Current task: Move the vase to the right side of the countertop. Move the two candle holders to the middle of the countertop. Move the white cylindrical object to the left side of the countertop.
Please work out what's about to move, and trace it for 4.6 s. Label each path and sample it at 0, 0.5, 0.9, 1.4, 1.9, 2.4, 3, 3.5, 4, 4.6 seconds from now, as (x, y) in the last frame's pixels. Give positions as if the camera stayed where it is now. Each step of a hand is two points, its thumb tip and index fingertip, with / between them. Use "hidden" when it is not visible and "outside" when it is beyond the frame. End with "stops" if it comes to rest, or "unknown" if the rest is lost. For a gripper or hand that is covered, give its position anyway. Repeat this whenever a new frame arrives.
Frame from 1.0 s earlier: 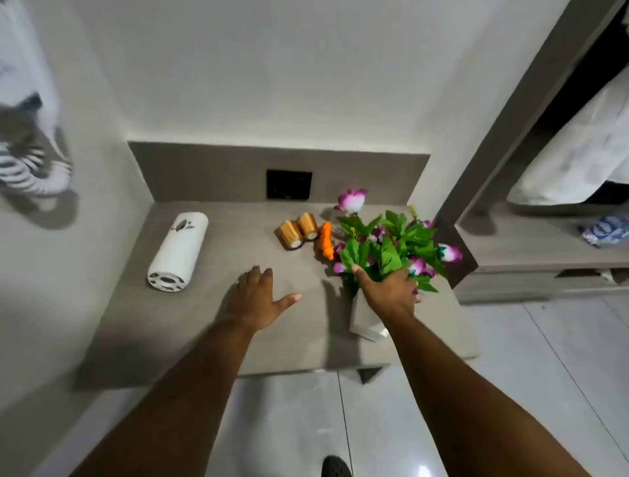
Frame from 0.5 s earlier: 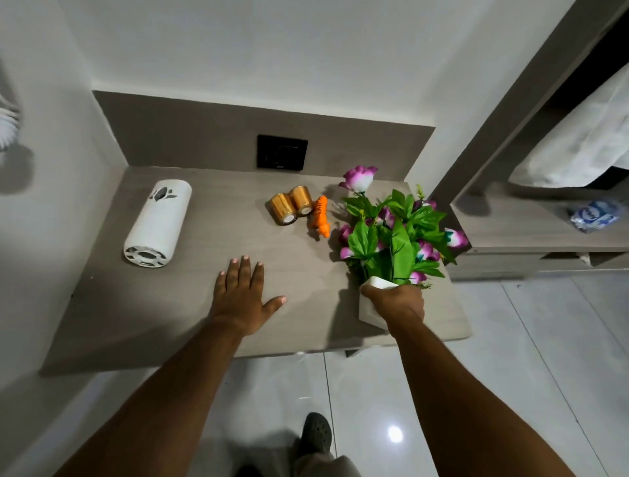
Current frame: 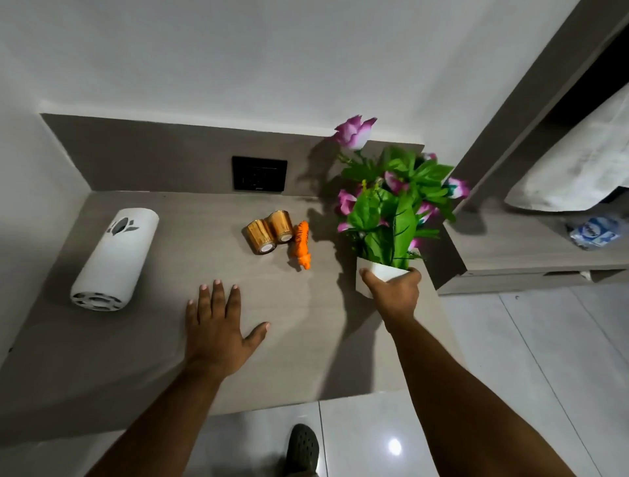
white vase with purple flowers: (389, 222) (402, 185) (401, 187) (401, 188) (396, 193) stops
gold candle holder: (259, 236) (259, 236) (259, 236) (259, 236) (259, 236) (252, 233) (228, 202) stops
gold candle holder: (281, 226) (281, 226) (281, 226) (281, 226) (281, 226) (277, 219) (280, 206) stops
white cylindrical air freshener: (116, 259) (116, 259) (116, 259) (116, 259) (116, 259) (116, 259) (116, 259) (116, 259) (133, 265) (123, 263)
orange toy tiger: (303, 245) (303, 245) (303, 245) (303, 245) (303, 245) (303, 245) (303, 245) (300, 234) (322, 218) (323, 226)
left hand: (265, 322)/(233, 289) (266, 305)/(235, 276) (267, 299)/(237, 272) (268, 298)/(238, 272) (251, 230)/(234, 252) (264, 227)/(249, 229) (243, 213)/(221, 199) (249, 231)/(204, 198) (169, 233)/(129, 212) (151, 235)/(119, 225)
right hand: (363, 269)/(401, 272) (366, 238)/(405, 233) (365, 236)/(399, 231) (361, 237)/(398, 230) (314, 217)/(320, 228) (262, 224)/(279, 225) (267, 212)/(284, 199) (297, 231)/(311, 234) (326, 204)/(326, 223) (239, 275)/(261, 250)

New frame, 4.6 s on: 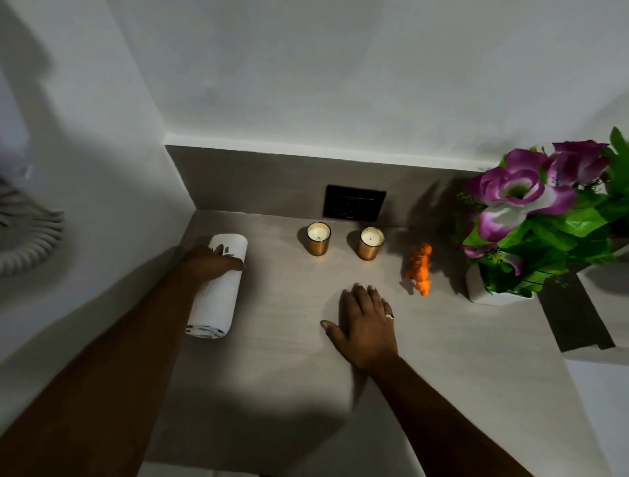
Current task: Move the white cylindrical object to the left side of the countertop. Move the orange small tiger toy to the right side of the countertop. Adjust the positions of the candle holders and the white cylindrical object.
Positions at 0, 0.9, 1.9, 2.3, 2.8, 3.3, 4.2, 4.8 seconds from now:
white vase with purple flowers: (526, 241) (526, 241) (526, 241) (528, 231) (533, 203) (530, 209) stops
gold candle holder: (318, 238) (318, 238) (318, 238) (318, 238) (318, 238) (318, 238) (318, 232) (320, 224)
white cylindrical air freshener: (217, 287) (198, 202) (192, 205) stops
orange toy tiger: (421, 269) (421, 269) (421, 269) (421, 269) (421, 269) (423, 262) (441, 270) (441, 270)
left hand: (245, 265)/(216, 249) (223, 197)/(176, 184) (327, 315)/(305, 282) (331, 312)/(308, 278) (332, 310)/(308, 282) (332, 311)/(306, 279) (329, 241)/(313, 228) (286, 255)/(254, 233)
right hand: (325, 319)/(348, 288) (315, 305)/(341, 274) (454, 307)/(515, 318) (474, 271)/(518, 275) (479, 241)/(531, 249) (427, 250)/(418, 270) (358, 248)/(376, 239) (331, 293)/(362, 266)

